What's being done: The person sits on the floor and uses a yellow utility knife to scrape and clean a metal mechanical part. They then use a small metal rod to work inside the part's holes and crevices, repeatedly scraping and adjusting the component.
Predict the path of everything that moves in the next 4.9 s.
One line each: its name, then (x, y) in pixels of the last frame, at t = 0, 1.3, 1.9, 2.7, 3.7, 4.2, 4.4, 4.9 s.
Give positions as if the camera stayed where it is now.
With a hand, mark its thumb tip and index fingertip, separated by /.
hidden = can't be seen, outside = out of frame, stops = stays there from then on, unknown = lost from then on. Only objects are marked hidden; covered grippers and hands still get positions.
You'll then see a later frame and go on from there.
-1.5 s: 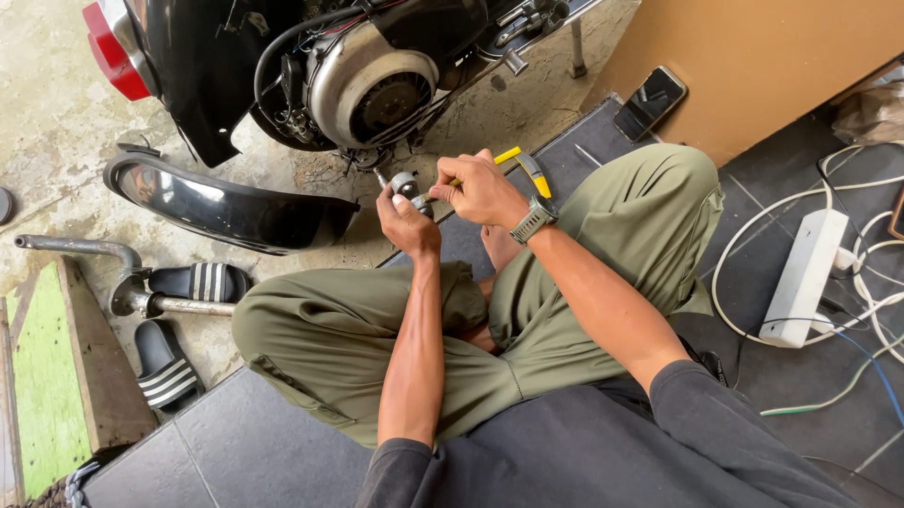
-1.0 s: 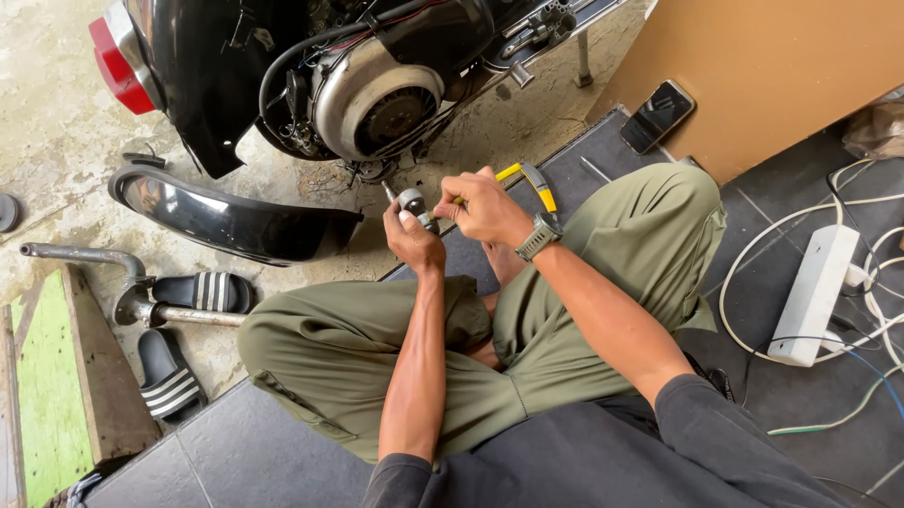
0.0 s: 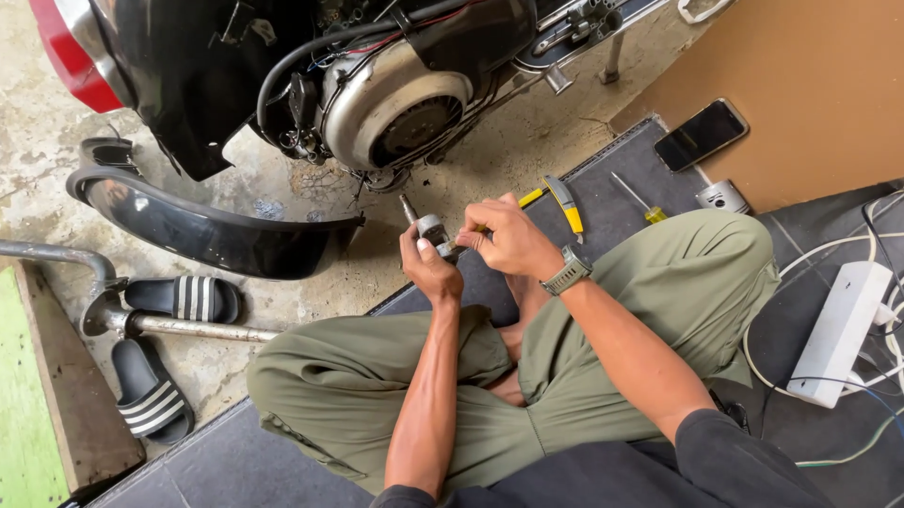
yellow-handled wire brush: (499, 222) (491, 220) (488, 222) stops
left hand: (420, 242)/(427, 223) (421, 243)/(428, 223) (411, 245)/(420, 222) (404, 247)/(416, 218) (409, 246)/(419, 221) (405, 246)/(414, 220) stops

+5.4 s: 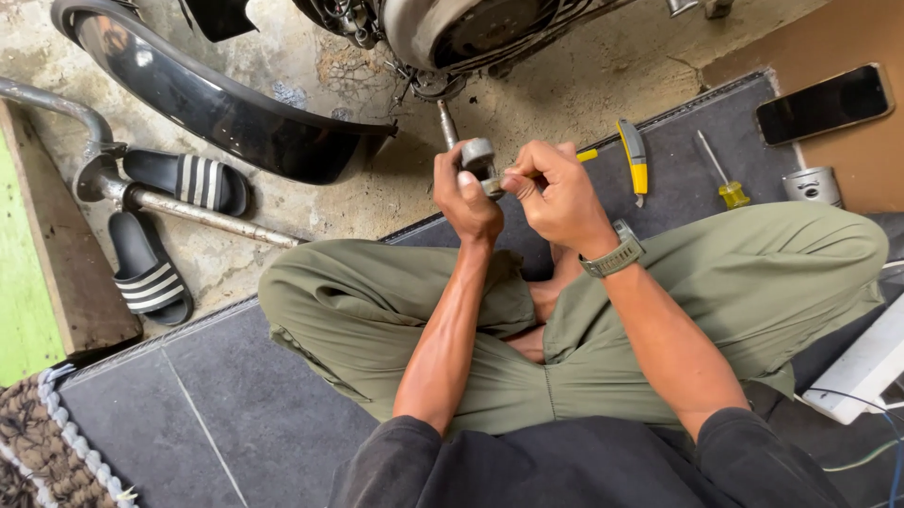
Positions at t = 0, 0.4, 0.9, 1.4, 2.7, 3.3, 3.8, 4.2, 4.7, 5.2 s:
yellow-handled wire brush: (547, 169) (556, 170) (555, 168) (552, 170) (549, 168) (551, 168) (548, 167) (546, 176) (533, 183) (582, 130)
left hand: (464, 176)/(474, 143) (455, 174)/(470, 140) (457, 174)/(469, 138) (454, 175)/(467, 141) (444, 173)/(463, 135) (443, 174)/(466, 136) (443, 172)/(466, 139) (424, 175)/(467, 136) (440, 178)/(473, 124) (519, 169)/(461, 126)
right hand: (497, 173)/(517, 185) (512, 169)/(534, 183) (511, 173)/(534, 181) (507, 177)/(532, 186) (503, 180)/(527, 183) (497, 183)/(523, 189) (493, 183)/(519, 185) (526, 167)/(514, 164) (482, 192)/(483, 166) (567, 131)/(561, 126)

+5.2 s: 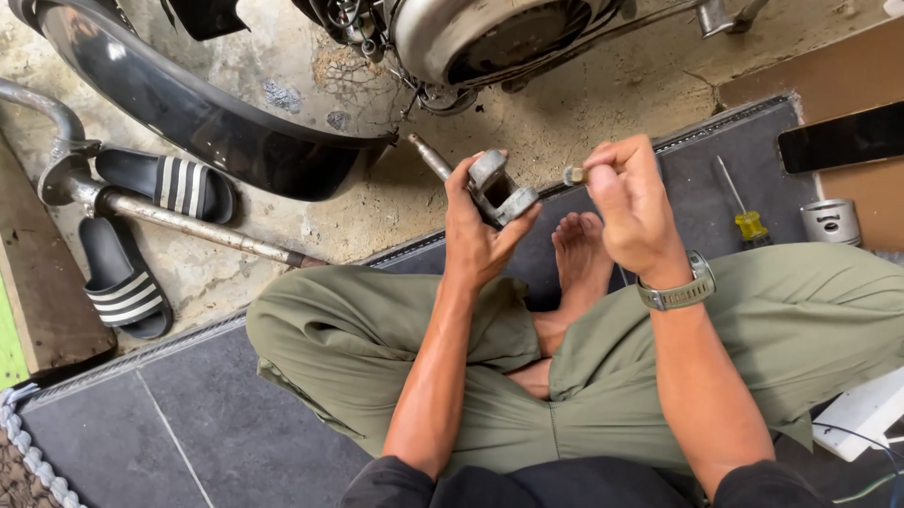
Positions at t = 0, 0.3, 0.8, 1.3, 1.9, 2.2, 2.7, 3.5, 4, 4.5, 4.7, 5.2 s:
forked metal part with shaft: (484, 190) (484, 202) (484, 207) (474, 211) (476, 213) stops
yellow-handled wire brush: (616, 172) (629, 171) (646, 169) (637, 172) (605, 193) (597, 193) (599, 193) (614, 183) stops
right hand: (599, 172)/(591, 166) (572, 182)/(598, 181) (562, 178)/(599, 183) (556, 168)/(586, 183) (520, 199)/(555, 208) (515, 204)/(551, 211) (523, 195)/(556, 206) (535, 184)/(570, 196) stops

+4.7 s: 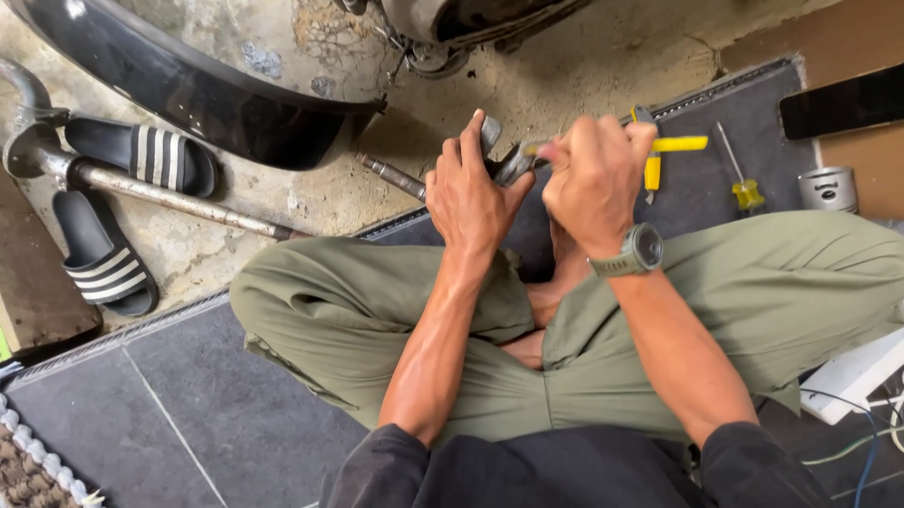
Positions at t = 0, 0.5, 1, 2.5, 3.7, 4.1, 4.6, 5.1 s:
forked metal part with shaft: (469, 185) (467, 185) (472, 186) (469, 180) (508, 168) (521, 152) (487, 159) (488, 161)
yellow-handled wire brush: (614, 147) (610, 149) (612, 149) (599, 155) (594, 144) (611, 143) (633, 125) (633, 127)
left hand: (526, 175)/(476, 114) (525, 175)/(476, 115) (527, 178)/(479, 116) (525, 173)/(477, 112) (564, 177)/(480, 95) (496, 131)/(513, 119) (487, 152)/(482, 143) (493, 153)/(482, 141)
right hand: (530, 146)/(567, 156) (527, 148)/(563, 159) (529, 147)/(565, 158) (519, 153)/(553, 162) (543, 144)/(562, 135) (586, 118)/(594, 136) (584, 120)/(596, 130) (565, 121)/(588, 146)

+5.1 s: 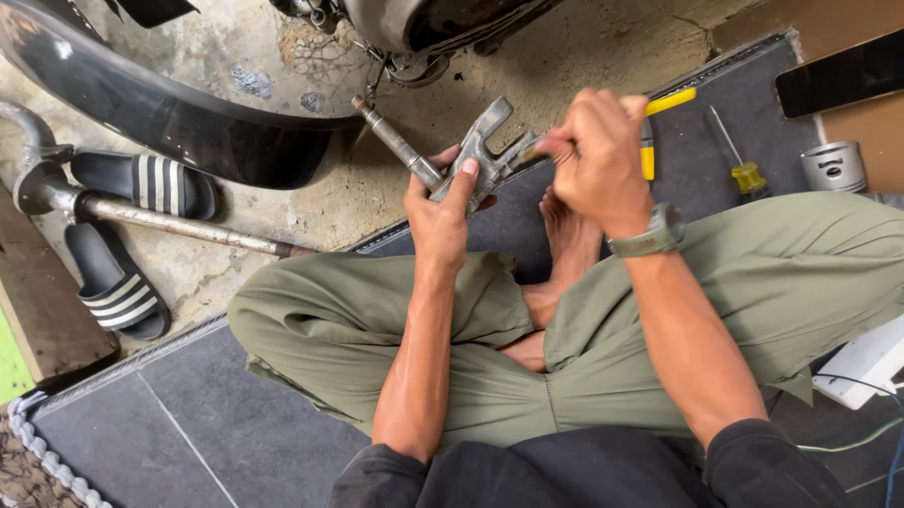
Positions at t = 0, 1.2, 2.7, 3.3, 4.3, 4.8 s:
yellow-handled wire brush: (610, 126) (574, 154) (565, 161) (572, 152) (572, 155) (605, 129)
left hand: (471, 163)/(461, 151) (463, 165)/(450, 158) (459, 163)/(444, 156) stops
right hand: (541, 125)/(567, 149) (520, 139)/(549, 144) (509, 144)/(531, 158) (514, 138)/(543, 145) (512, 134)/(536, 149) (553, 94)/(573, 107)

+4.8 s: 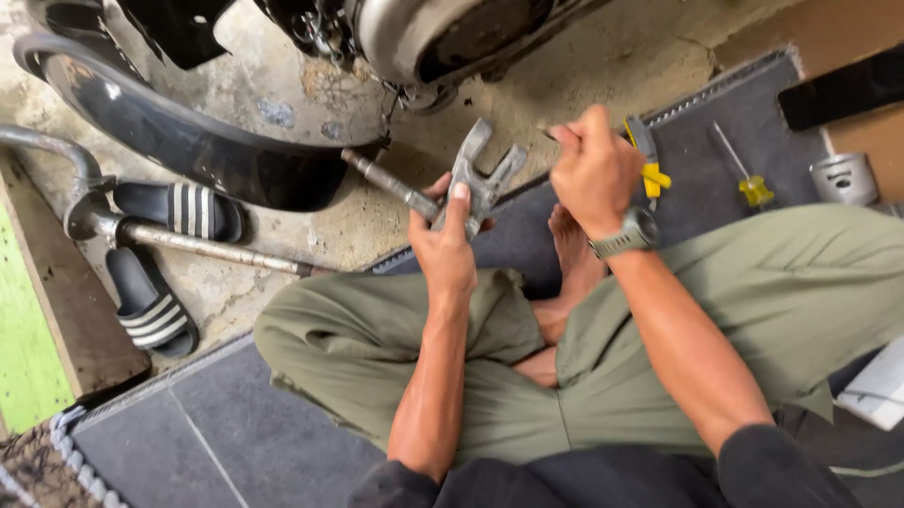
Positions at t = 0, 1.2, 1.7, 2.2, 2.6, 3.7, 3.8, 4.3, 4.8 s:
yellow-handled wire brush: (606, 155) (555, 170) (557, 176) (550, 179) (551, 176) (540, 184) (569, 155) (630, 132) (538, 202)
left hand: (461, 185)/(451, 178) (484, 195)/(463, 181) (480, 193)/(461, 180) (480, 196)/(460, 184) (480, 192)/(460, 179) (471, 192)/(455, 178) (472, 196)/(457, 181) (476, 204)/(464, 188) (424, 185)/(467, 168)
right hand: (555, 124)/(575, 135) (522, 160)/(526, 162) (523, 160)/(532, 179) (518, 162)/(524, 177) (513, 165)/(518, 174) (505, 171)/(515, 187) (536, 129)/(542, 148) (609, 131)/(617, 129) (512, 195)/(516, 191)

